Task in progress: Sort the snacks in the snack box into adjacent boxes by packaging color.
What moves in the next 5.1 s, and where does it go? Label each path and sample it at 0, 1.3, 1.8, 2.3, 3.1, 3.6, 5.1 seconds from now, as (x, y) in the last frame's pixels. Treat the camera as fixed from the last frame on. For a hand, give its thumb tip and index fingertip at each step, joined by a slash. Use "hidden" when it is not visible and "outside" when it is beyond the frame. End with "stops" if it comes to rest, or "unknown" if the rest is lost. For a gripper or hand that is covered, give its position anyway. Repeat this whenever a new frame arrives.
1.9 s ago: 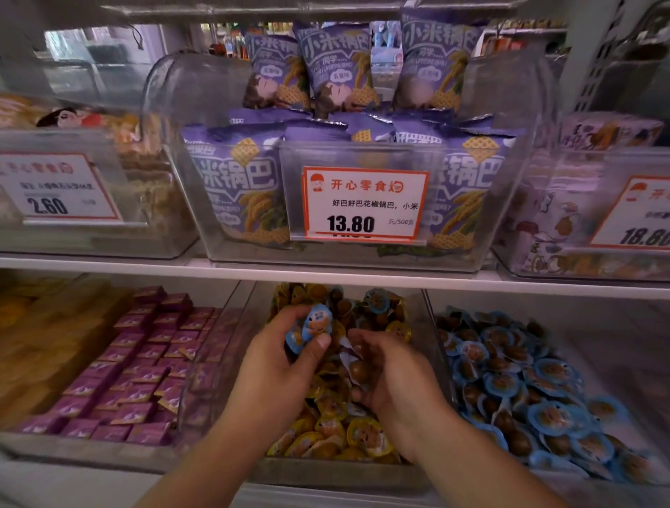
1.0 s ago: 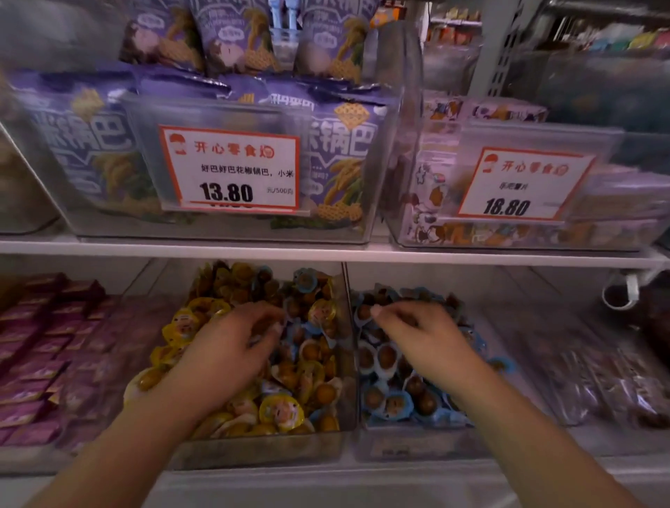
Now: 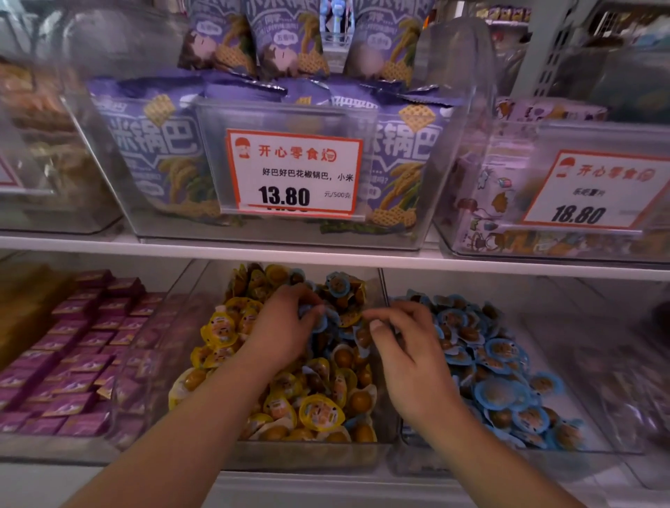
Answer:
bunch of blue snack cups: (312, 317) (333, 412) (355, 405) (339, 408) hidden hidden hidden
left hand: (320, 306)/(319, 305) (373, 395)/(376, 368) (371, 400)/(372, 396) (349, 387)/(360, 398) (350, 302)/(373, 297) (312, 377)/(321, 346) (358, 423)/(356, 405)
right hand: (373, 320)/(358, 318) (416, 314)/(395, 314) (431, 318)/(408, 320) (399, 318)/(373, 317) (519, 311)/(498, 313) (375, 366)/(357, 340) (379, 348)/(362, 331)

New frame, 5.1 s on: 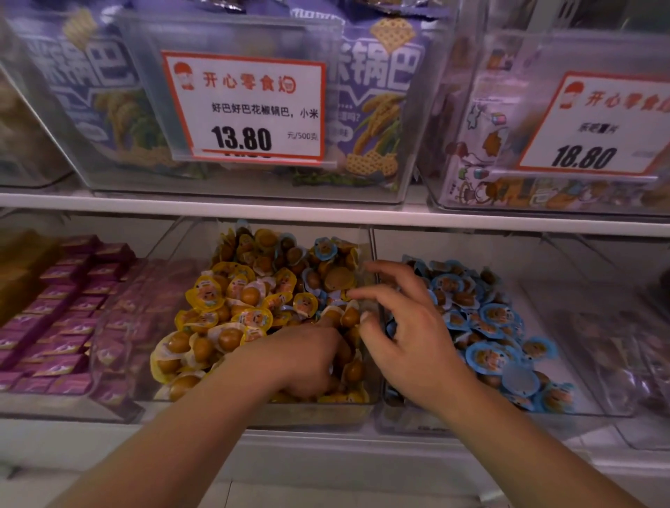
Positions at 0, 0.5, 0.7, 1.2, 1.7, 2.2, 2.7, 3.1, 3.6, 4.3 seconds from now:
blue snack cup: hidden hidden hidden (309, 322) (235, 278) (224, 303) (224, 324) (200, 306) (190, 298) (201, 313)
blue snack cup: hidden hidden hidden hidden hidden hidden hidden (239, 336) (231, 306) (221, 284)
left hand: (345, 385)/(344, 367) (340, 392)/(346, 380) (341, 392)/(338, 371) (327, 326)/(324, 329) (228, 260)/(253, 265) (240, 290)/(243, 298) (239, 314)/(234, 308) (196, 284)/(195, 280) (216, 291)/(213, 296) (184, 267)/(192, 269)
right hand: (364, 311)/(348, 294) (363, 312)/(346, 295) (364, 311)/(347, 294) (363, 313)/(350, 295) (281, 368)/(300, 388) (272, 334)/(283, 377) (283, 297)/(257, 303) (250, 326)/(246, 320) (277, 315)/(260, 291) (264, 300)/(251, 292)

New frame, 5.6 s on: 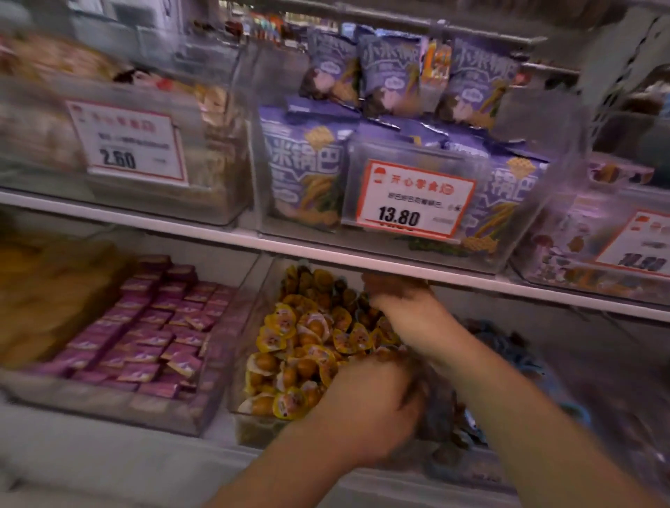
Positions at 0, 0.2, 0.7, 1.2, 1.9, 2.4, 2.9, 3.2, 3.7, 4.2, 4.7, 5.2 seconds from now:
blue snack cup: hidden hidden hidden hidden hidden hidden hidden hidden hidden (382, 358) (381, 347) (374, 338)
left hand: (420, 386)/(415, 384) (304, 342)/(322, 315) (257, 311)/(283, 296) (296, 318)/(317, 303) (383, 362)/(379, 333) (357, 367)/(355, 364) (326, 337)/(305, 301) (329, 327)/(297, 289) (339, 329)/(305, 274) (319, 364)/(334, 334) (328, 358)/(336, 347) (343, 327)/(352, 303)
right hand: (369, 297)/(349, 288) (334, 291)/(353, 273) (300, 298)/(317, 287) (348, 300)/(342, 302) (506, 335)/(497, 329) (362, 292)/(358, 289) (376, 289)/(367, 299) (353, 288)/(343, 307) (323, 295)/(316, 311) (392, 361)/(359, 330) (383, 383)/(377, 359) (373, 315)/(356, 319)

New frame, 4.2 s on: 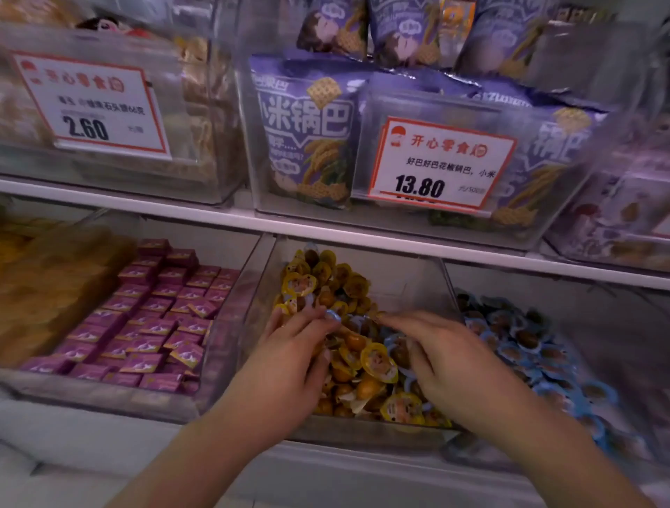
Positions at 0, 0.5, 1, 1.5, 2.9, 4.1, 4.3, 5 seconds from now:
blue snack cup: (396, 344) (393, 330) (387, 324) (396, 342) (435, 310) hidden hidden hidden
blue snack cup: hidden hidden (424, 394) (417, 399) (465, 346) hidden hidden hidden
bunch of blue snack cups: hidden hidden hidden hidden hidden (392, 326) (392, 326) (403, 344)
left hand: (329, 351)/(344, 319) (337, 345)/(346, 332) (353, 313)/(363, 287) (300, 356)/(298, 351) (451, 318)/(445, 274) (437, 400)/(406, 356) (426, 391)/(407, 365) (414, 366)/(411, 317)
right hand: (407, 347)/(371, 315) (396, 369)/(389, 343) (386, 299)/(367, 304) (393, 365)/(393, 355) (430, 297)/(420, 290) (442, 335)/(415, 334) (441, 334)/(416, 334) (443, 325)/(420, 328)

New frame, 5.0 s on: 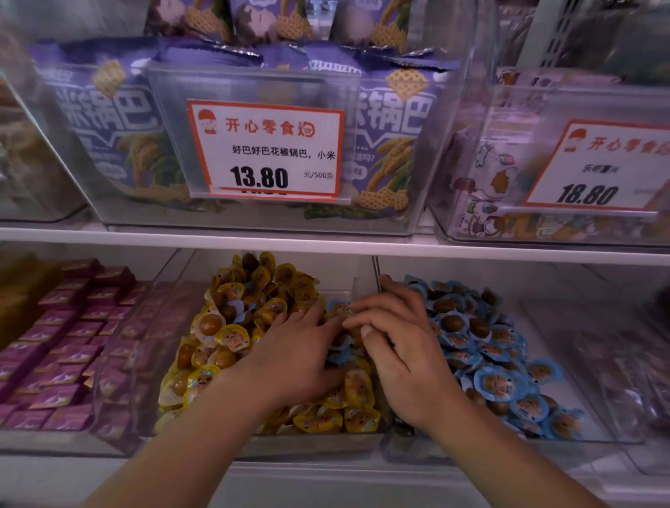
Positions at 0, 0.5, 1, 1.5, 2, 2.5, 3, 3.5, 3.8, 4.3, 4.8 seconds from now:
bunch of blue snack cups: (339, 344) (310, 310) (266, 305) (344, 304) hidden hidden hidden hidden hidden hidden hidden
blue snack cup: hidden hidden (310, 371) (310, 371) (318, 374) (208, 313) (167, 319) (114, 317) (106, 317) (114, 316) (126, 313)
blue snack cup: hidden hidden hidden hidden hidden hidden (289, 325) (299, 312) (289, 296) hidden hidden
left hand: (351, 365)/(350, 313) (327, 309)/(319, 293) (294, 304)/(285, 278) (342, 357)/(322, 275) (328, 375)/(310, 370) (209, 309)/(218, 297) (173, 310)/(188, 302) (126, 307)/(136, 303) (124, 308)/(127, 297) (129, 310)/(132, 300) (150, 307)/(156, 294)
right hand: (365, 321)/(344, 326) (365, 320)/(343, 325) (315, 277)/(302, 266) (329, 298)/(323, 286) (484, 321)/(467, 319) (280, 317)/(282, 301) (269, 340)/(277, 326) (287, 333)/(286, 314) (282, 313)/(272, 290) (223, 325)/(224, 310) (246, 299)/(243, 297)

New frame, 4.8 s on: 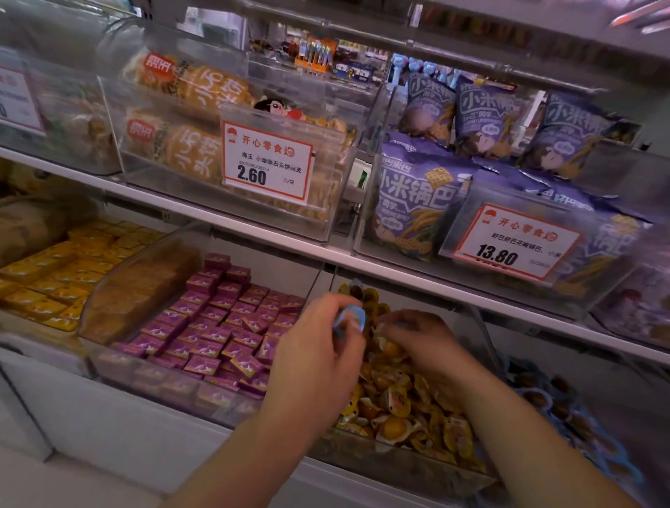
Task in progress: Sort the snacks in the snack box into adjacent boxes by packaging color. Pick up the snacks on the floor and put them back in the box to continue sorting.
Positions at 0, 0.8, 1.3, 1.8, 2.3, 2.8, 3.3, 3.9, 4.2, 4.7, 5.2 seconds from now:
blue snack cup: (351, 319) (475, 382) hidden hidden hidden hidden hidden hidden hidden hidden hidden
blue snack cup: hidden hidden hidden (419, 360) (419, 360) (419, 360) (419, 360) (412, 365) (409, 368) (401, 374) (443, 356)
left hand: (357, 318)/(364, 310) (490, 379)/(476, 332) (475, 400)/(481, 382) outside outside outside (385, 399)/(404, 361) (351, 367)/(358, 345) (356, 368)/(364, 351) (380, 368)/(382, 359) (406, 381)/(388, 369)
right hand: (379, 328)/(374, 326) (464, 346)/(449, 339) (588, 386)/(573, 375) outside outside outside (453, 390)/(437, 370) (387, 365)/(385, 361) (399, 357)/(406, 361) (403, 362)/(394, 336) (437, 351)/(433, 330)

